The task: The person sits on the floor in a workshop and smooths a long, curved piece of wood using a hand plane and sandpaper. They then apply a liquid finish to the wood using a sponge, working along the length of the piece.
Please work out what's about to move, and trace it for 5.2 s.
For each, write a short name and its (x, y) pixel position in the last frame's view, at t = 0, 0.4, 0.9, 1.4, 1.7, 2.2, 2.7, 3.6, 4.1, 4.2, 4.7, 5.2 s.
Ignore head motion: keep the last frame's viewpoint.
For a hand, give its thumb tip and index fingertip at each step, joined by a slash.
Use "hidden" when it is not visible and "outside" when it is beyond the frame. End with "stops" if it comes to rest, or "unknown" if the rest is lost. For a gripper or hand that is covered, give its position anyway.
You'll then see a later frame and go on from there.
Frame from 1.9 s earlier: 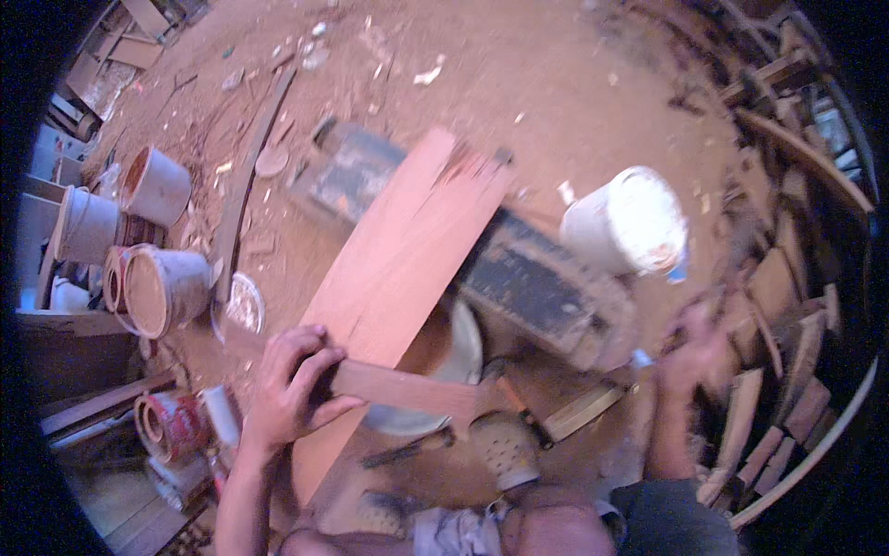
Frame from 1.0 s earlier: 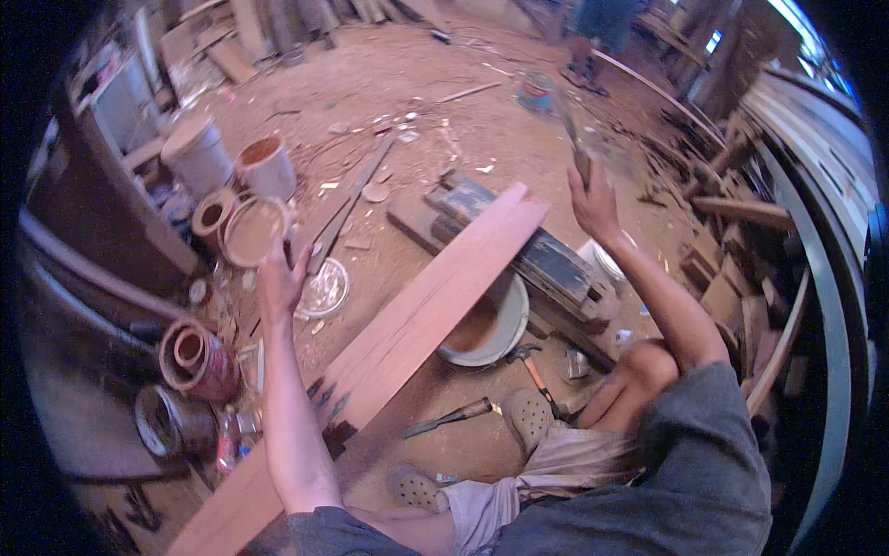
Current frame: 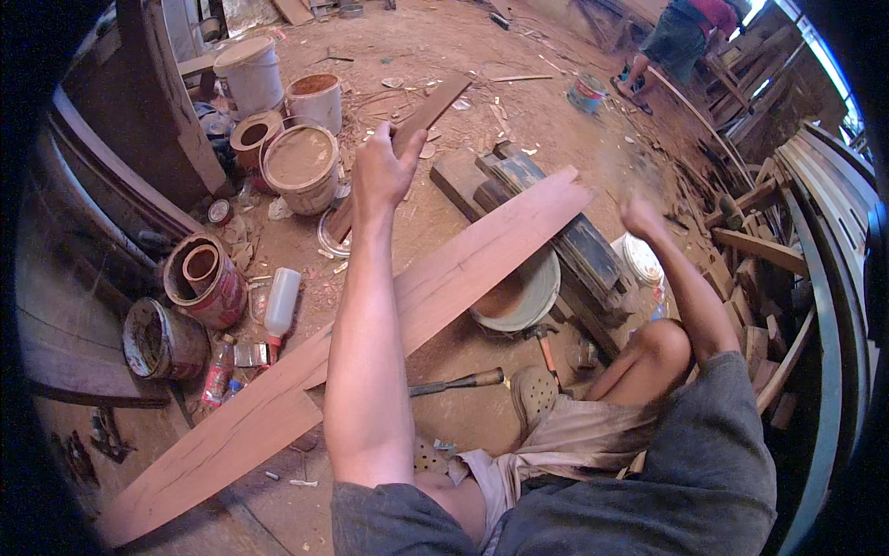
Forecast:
short dark wooden strip: (399, 145) (406, 146) (406, 145) (407, 155) (421, 172) hidden hidden (503, 154) (294, 146) (269, 239) (227, 407) (233, 390)
putty knife: (632, 192) (645, 178) (608, 199) (609, 187) (640, 183) (639, 143) (475, 367) (603, 263) (647, 220) (672, 209) (651, 313) (678, 254)
left hand: (426, 133)/(397, 136) (435, 136)/(404, 137) (439, 133)/(409, 128) (448, 139)/(423, 123) (460, 166)/(432, 143) (480, 115)/(450, 95) (799, 328)/(803, 299) (557, 190)/(540, 156) (352, 293)/(321, 262) (286, 292)/(258, 272) (231, 424)/(200, 411) (246, 410)/(221, 401)
right hand: (619, 199)/(632, 205) (629, 190)/(639, 189) (613, 212)/(628, 214) (615, 202)/(625, 201) (621, 198)/(627, 198) (637, 156)/(642, 145) (472, 415)/(480, 397) (514, 381)/(503, 369) (652, 235)/(645, 205) (675, 223)/(680, 209) (653, 282)/(649, 298) (669, 229)/(672, 241)

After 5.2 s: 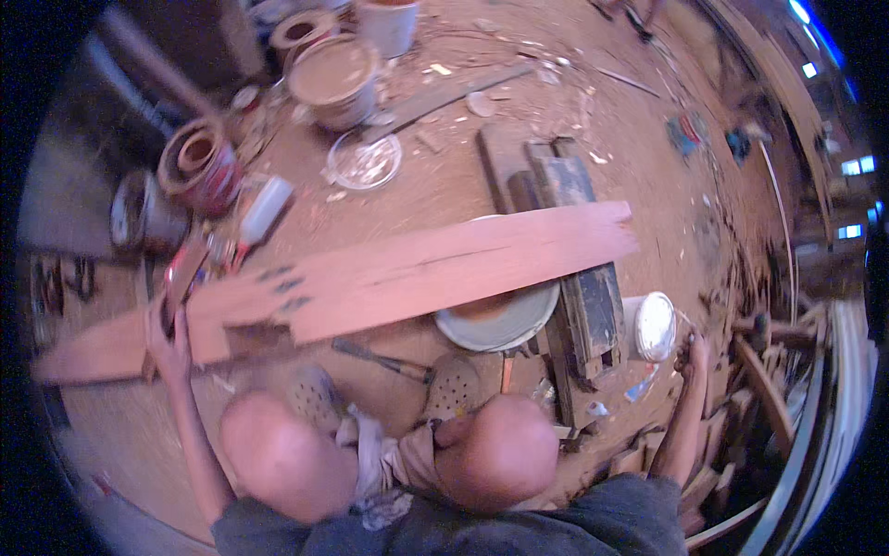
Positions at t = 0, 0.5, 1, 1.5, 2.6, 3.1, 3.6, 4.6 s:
short dark wooden strip: (176, 285) (186, 304) (173, 324) stops
putty knife: (688, 354) (850, 281) (603, 102) (442, 138) (432, 110) (576, 149) (605, 328) (417, 192)
white bucket of orange filler: (650, 327) (772, 253) (413, 118) (369, 187) (421, 191) stops
white bucket lid: (656, 327) (814, 247) (441, 95) (359, 179) (428, 182) (527, 94) (607, 312) (549, 313)
left hand: (179, 308)/(163, 290) (196, 311)/(182, 291) (178, 338)/(163, 309) (177, 327)/(163, 301) (165, 318)/(161, 301) (162, 314)/(158, 302) (176, 317)/(162, 299) (172, 313)/(162, 300)
right hand: (694, 323)/(690, 338) (859, 239)/(845, 237) (577, 51)/(582, 74) (431, 161)/(440, 171) (425, 146)/(445, 136) (571, 156)/(587, 135) (607, 333)/(623, 326) (430, 207)/(431, 203)

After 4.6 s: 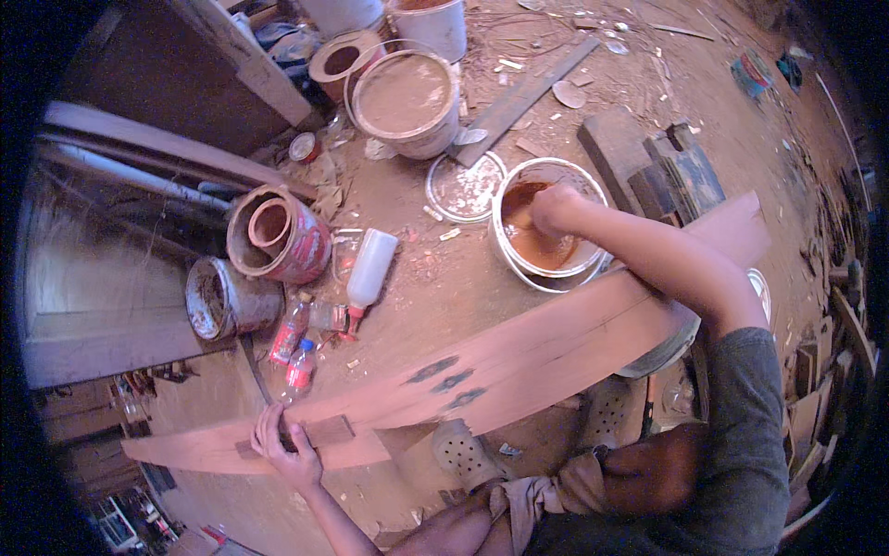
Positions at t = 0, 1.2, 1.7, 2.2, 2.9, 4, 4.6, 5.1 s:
putty knife: (531, 215) (598, 203) (601, 292) (515, 410) (521, 404) (516, 405) (493, 386) (467, 400)
right hand: (550, 230)/(548, 224) (627, 212)/(625, 214) (627, 318)/(614, 312) (533, 441)/(520, 404) (529, 441)/(518, 398) (534, 431)/(516, 390) (510, 415)/(495, 374) (492, 423)/(461, 388)

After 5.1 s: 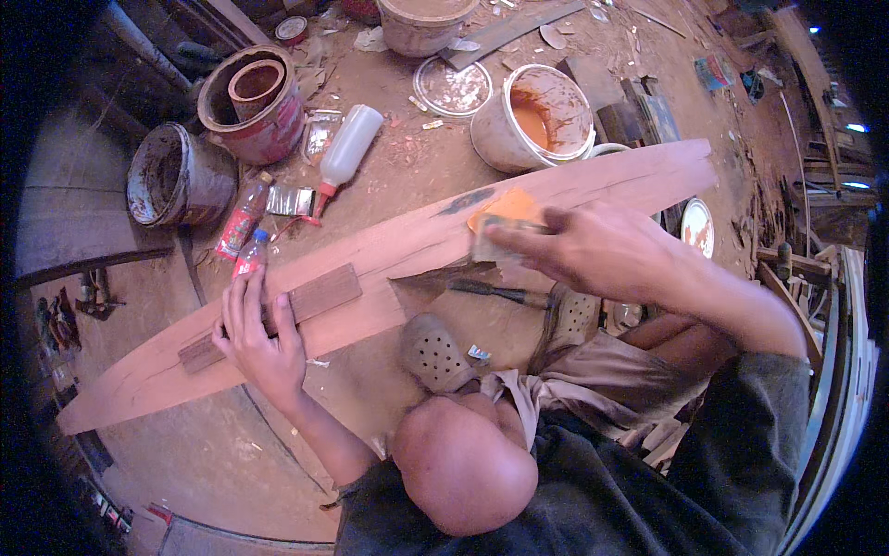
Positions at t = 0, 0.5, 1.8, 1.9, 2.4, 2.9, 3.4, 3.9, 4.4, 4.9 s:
putty knife: (511, 236) (635, 203) (472, 247) (473, 254) (499, 279) (489, 224) (626, 224) (562, 229) (592, 256) (647, 204)
right hand: (540, 259)/(503, 225) (636, 221)/(599, 194) (477, 287)/(474, 235) (480, 292)/(476, 242) (510, 300)/(500, 247) (516, 235)/(471, 212) (634, 240)/(615, 212) (567, 252)/(571, 210) (598, 271)/(589, 230) (645, 211)/(626, 190)

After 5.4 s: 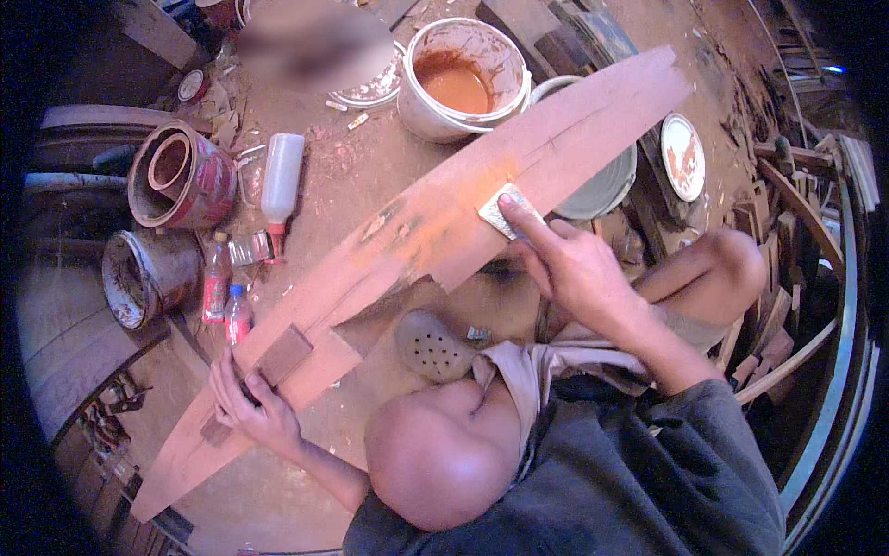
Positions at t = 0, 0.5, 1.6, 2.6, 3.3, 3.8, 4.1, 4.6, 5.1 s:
putty knife: (511, 220) (547, 217) (575, 182) (548, 171) (545, 177) (560, 166) (566, 147) (589, 158) (614, 137)
right hand: (530, 251)/(516, 207) (564, 232)/(549, 184) (586, 196)/(577, 165) (587, 171)/(543, 158) (559, 208)/(547, 158) (574, 194)/(558, 151) (585, 178)/(573, 130) (605, 177)/(593, 137) (627, 146)/(615, 115)

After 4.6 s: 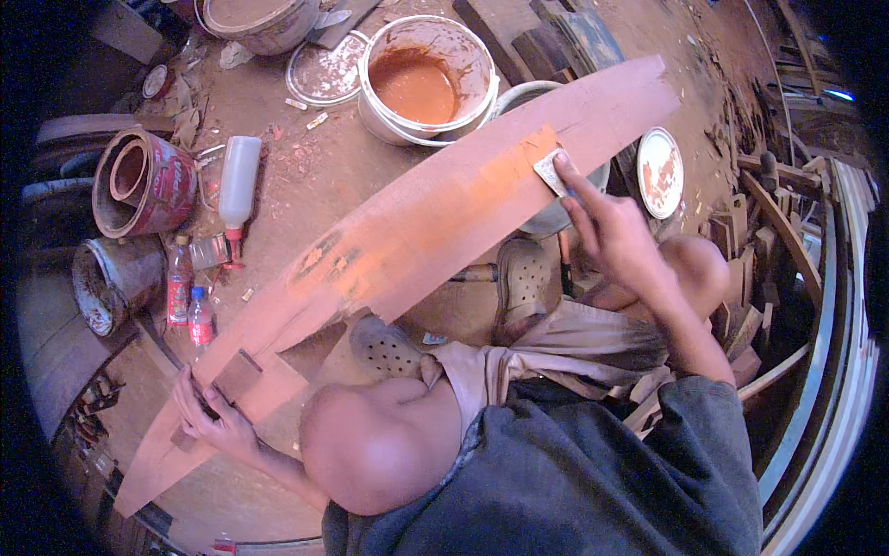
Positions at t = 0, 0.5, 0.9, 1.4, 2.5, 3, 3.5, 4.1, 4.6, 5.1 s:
short dark wooden strip: (215, 399) (216, 403) (216, 401) (216, 395) (211, 405) hidden hidden hidden (228, 417) (228, 417)
putty knife: (560, 178) (591, 158) (603, 172) (539, 162) (648, 218) (646, 233) (631, 191) (629, 122) (602, 125) (664, 95)
left hand: (203, 388)/(183, 372) (200, 383)/(183, 368) (200, 375)/(183, 358) (191, 392)/(179, 376) (187, 397)/(171, 377) (555, 245)/(545, 113) (539, 8)/outside (527, 222)/(531, 107) (516, 216)/(525, 110) (522, 215)/(526, 108)
right hand: (575, 200)/(567, 156) (603, 170)/(595, 133) (614, 183)/(602, 151) (568, 167)/(519, 154) (667, 208)/(644, 202) (665, 226)/(639, 223) (638, 204)/(628, 169) (634, 145)/(627, 116) (617, 139)/(591, 114) (663, 111)/(647, 89)

